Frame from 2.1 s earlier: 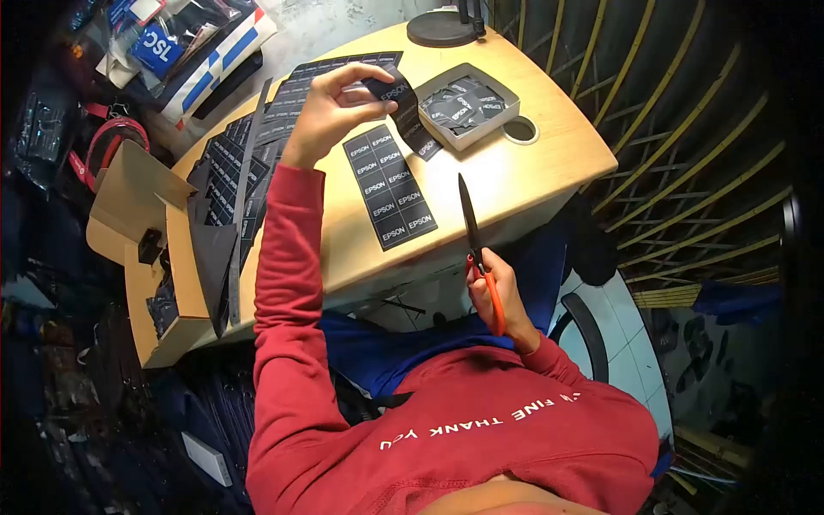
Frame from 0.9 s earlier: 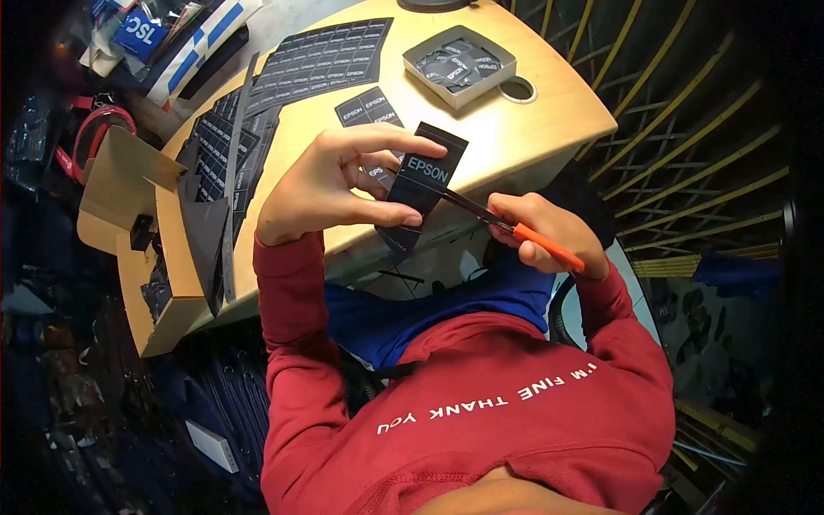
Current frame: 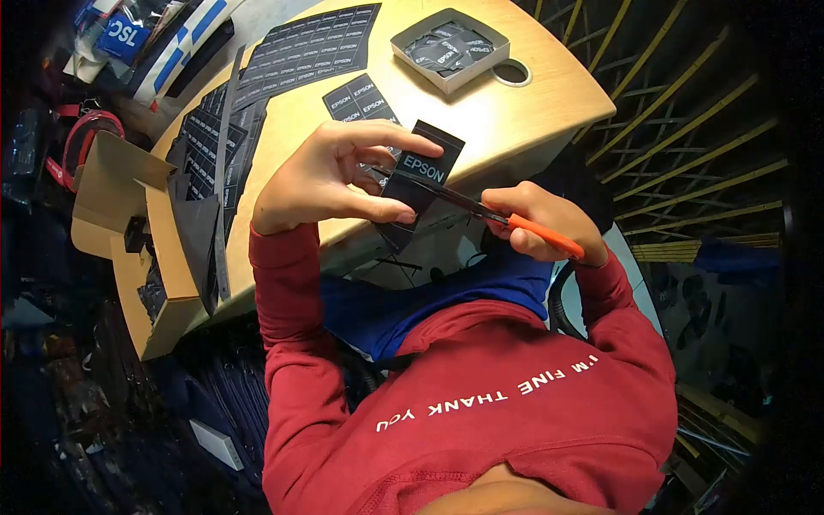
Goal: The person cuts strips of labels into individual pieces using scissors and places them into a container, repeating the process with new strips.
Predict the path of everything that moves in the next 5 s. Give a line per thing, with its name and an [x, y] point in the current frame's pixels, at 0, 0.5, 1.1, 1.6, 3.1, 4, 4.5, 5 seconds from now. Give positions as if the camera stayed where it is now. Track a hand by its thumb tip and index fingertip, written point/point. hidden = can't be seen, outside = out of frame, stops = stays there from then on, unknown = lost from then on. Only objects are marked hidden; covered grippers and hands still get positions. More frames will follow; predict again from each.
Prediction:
orange-handled scissors: [496, 216] [488, 214] [563, 204] [562, 199] [505, 189] [498, 216] stops
black EPSON label strip: [407, 193] [404, 192] [407, 120] [386, 81] [399, 175] [405, 211] stops
left hand: [409, 219]/[434, 150] [406, 218]/[431, 148] [430, 86]/[443, 47] [411, 49]/[433, 19] [411, 182]/[400, 120] [415, 235]/[431, 165] stops
right hand: [500, 245]/[507, 228] [490, 242]/[505, 231] [590, 211]/[562, 235] [587, 208]/[563, 235] [510, 237]/[508, 200] [513, 242]/[514, 234] [507, 239]/[517, 231] [501, 243]/[520, 231]

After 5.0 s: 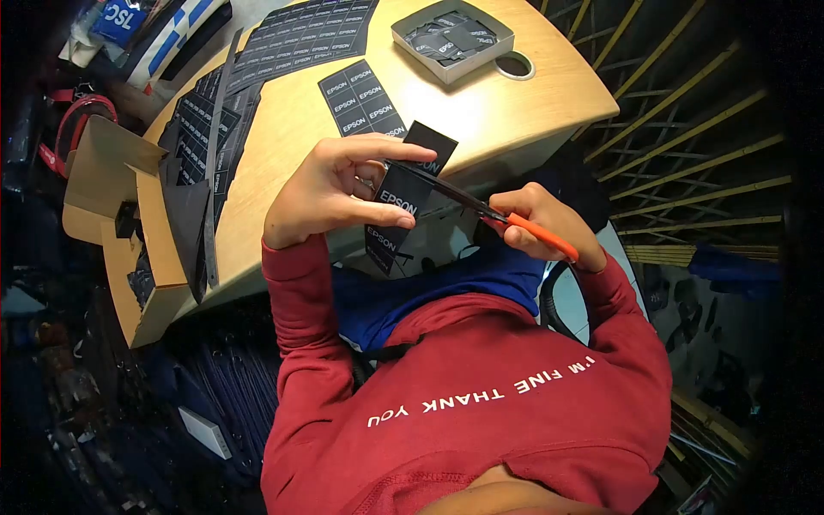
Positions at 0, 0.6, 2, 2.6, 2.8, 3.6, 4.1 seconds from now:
orange-handled scissors: [493, 212] [524, 213] [481, 133] [506, 200] [508, 216] [498, 228] [497, 228]
black EPSON label strip: [399, 202] [402, 136] [434, 160] [385, 181] [381, 185] [402, 214] [401, 214]
left hand: [403, 227]/[422, 157] [430, 120]/[443, 68] [451, 142]/[444, 118] [401, 185]/[391, 111] [398, 197]/[395, 117] [410, 235]/[435, 166] [408, 235]/[435, 167]
right hand: [496, 240]/[515, 227] [526, 233]/[544, 235] [441, 167]/[459, 153] [510, 259]/[509, 211] [523, 264]/[516, 223] [519, 263]/[511, 244] [510, 254]/[513, 243]

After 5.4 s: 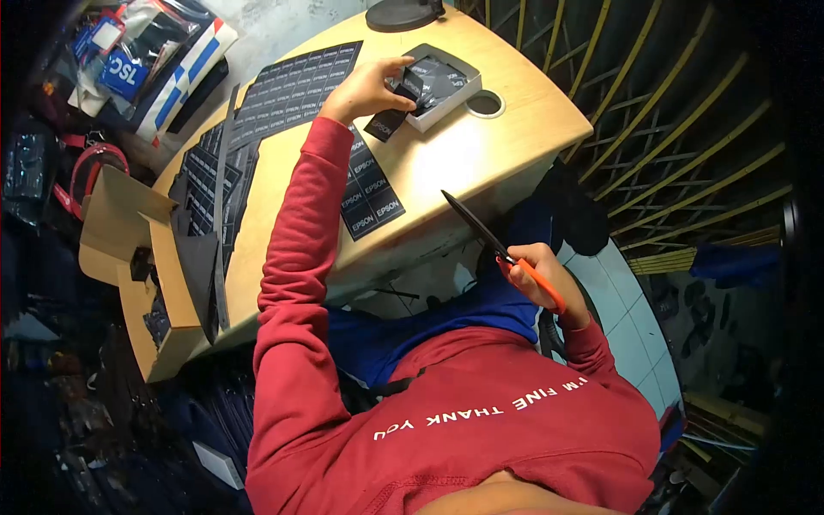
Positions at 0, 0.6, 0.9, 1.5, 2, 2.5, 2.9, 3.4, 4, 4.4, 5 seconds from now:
orange-handled scissors: [506, 257] [499, 204] [458, 190] [458, 246] [454, 274] [453, 276] [451, 276] [449, 275] [465, 262] [508, 257] [501, 257]
black EPSON label strip: [391, 113] [401, 155] [418, 217] [366, 235] [376, 257] [380, 262] [380, 261] [377, 261] [379, 259] [405, 95] hidden
single black EPSON label: hidden hidden hidden hidden hidden hidden hidden hidden [394, 210] [415, 77] hidden
left hand: [412, 103]/[415, 63] [412, 133]/[400, 131] [419, 208]/[418, 183] [382, 250]/[369, 202] [380, 282]/[387, 232] [384, 291]/[397, 239] [381, 289]/[396, 239] [382, 288]/[395, 237] [385, 266]/[397, 215] [418, 91]/[428, 66] [372, 120]/[353, 90]
right hand: [510, 272]/[525, 279] [482, 228]/[493, 240] [422, 228]/[439, 223] [458, 288]/[457, 251] [464, 305]/[469, 282] [456, 305]/[468, 286] [454, 302]/[469, 286] [451, 296]/[472, 287] [465, 284]/[493, 280] [513, 269]/[516, 283] [504, 275]/[511, 282]

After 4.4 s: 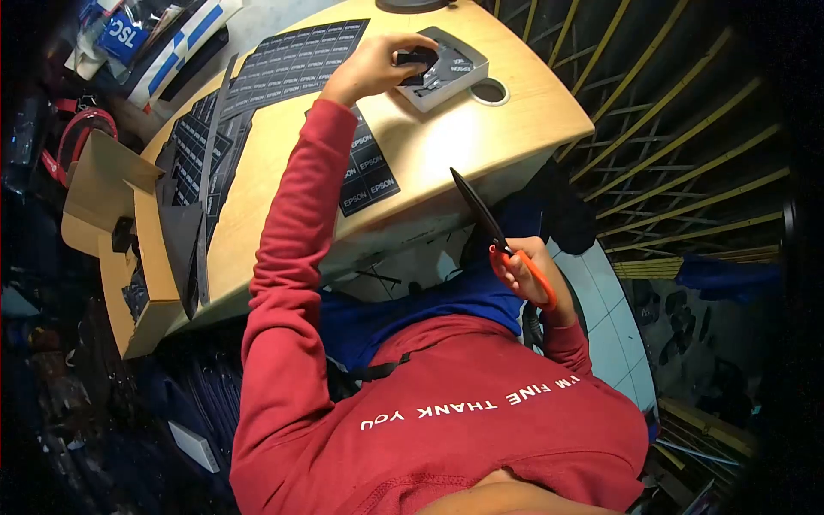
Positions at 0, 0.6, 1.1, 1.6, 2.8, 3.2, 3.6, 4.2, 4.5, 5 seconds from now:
orange-handled scissors: [503, 245] [496, 244] [457, 247] [465, 288] [428, 278] stops
black EPSON label sheet: [360, 161] [360, 161] [352, 165] [355, 171] [366, 185] [367, 185] [367, 185] [366, 188] [370, 189] [381, 192]
left hand: [425, 71]/[438, 48] [375, 95]/[358, 64] [393, 239]/[376, 195] [364, 227]/[382, 236] [393, 242]/[394, 239] [394, 241]/[393, 238] [395, 241]/[395, 236] [384, 229]/[387, 221] [389, 235]/[390, 230] [398, 236]/[401, 234]
right hand: [509, 256]/[508, 272] [499, 261]/[503, 270] [450, 272]/[466, 269] [464, 312]/[474, 303] [428, 292]/[427, 294] [422, 286]/[433, 300] [419, 284]/[438, 300] [423, 288]/[439, 301] [428, 285]/[434, 300] [422, 281]/[436, 298]

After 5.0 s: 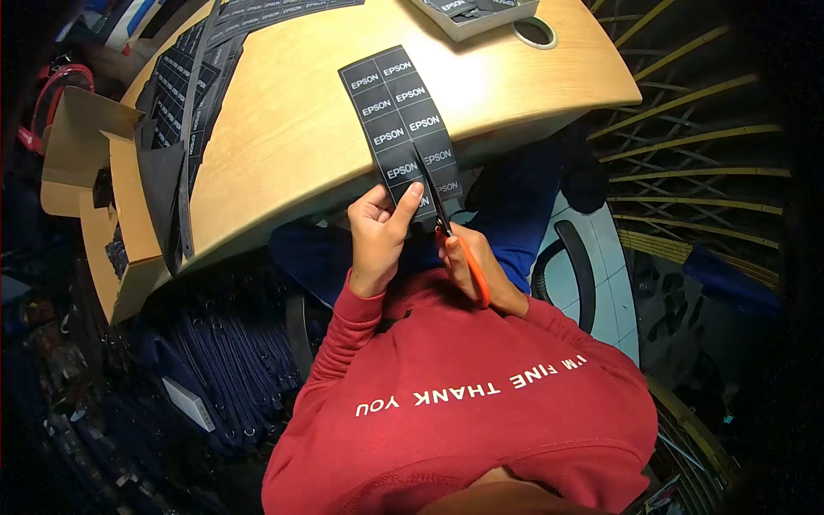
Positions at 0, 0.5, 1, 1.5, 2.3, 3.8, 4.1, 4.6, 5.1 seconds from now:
black EPSON label sheet: [406, 130] [400, 131] [418, 148] [421, 146] [430, 156] [430, 163] stops
left hand: [419, 183]/[423, 180] [409, 171]/[414, 169] [428, 190]/[430, 194] [432, 191]/[434, 195] [431, 183]/[432, 193] [433, 181]/[436, 180] stops
right hand: [444, 238]/[453, 255] [447, 243]/[454, 256] [453, 231]/[449, 248] [454, 228]/[449, 252] [462, 227]/[454, 243] [463, 227]/[448, 235] [458, 224]/[449, 235] [450, 224]/[452, 236] [449, 222]/[449, 238]

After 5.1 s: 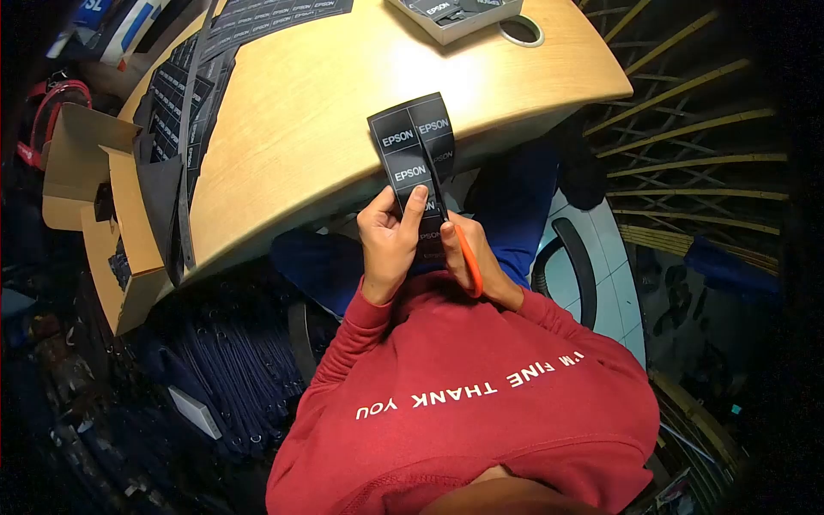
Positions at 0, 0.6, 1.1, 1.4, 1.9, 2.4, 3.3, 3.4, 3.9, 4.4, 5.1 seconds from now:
orange-handled scissors: [443, 215] [444, 215] [444, 205] [444, 201] [443, 201] [447, 196] [446, 195] [446, 194] [465, 200] [462, 190] [469, 93]
black EPSON label sheet: [417, 167] [414, 167] [422, 176] [420, 175] [422, 155] [431, 144] [429, 146] [427, 144] [387, 96] [348, 69] [351, 143]
black EPSON label strip: hidden hidden hidden hidden hidden hidden hidden hidden [423, 85] [397, 37] [397, 37]
left hand: [422, 189]/[426, 188] [419, 176]/[424, 178] [428, 193]/[432, 195] [430, 194]/[433, 194] [401, 156]/[402, 95] [416, 150]/[467, 109] [419, 149]/[462, 127] [418, 147]/[459, 125] [357, 41]/[391, 23] [316, 23]/outside [344, 144]/[342, 108]
right hand: [440, 225]/[443, 240] [444, 226]/[445, 238] [445, 217]/[441, 227] [444, 213]/[438, 227] [448, 209]/[443, 235] [450, 208]/[449, 231] [443, 205]/[451, 228] [444, 204]/[452, 227] [469, 213]/[461, 234] [442, 207]/[462, 214] [373, 147]/[409, 120]

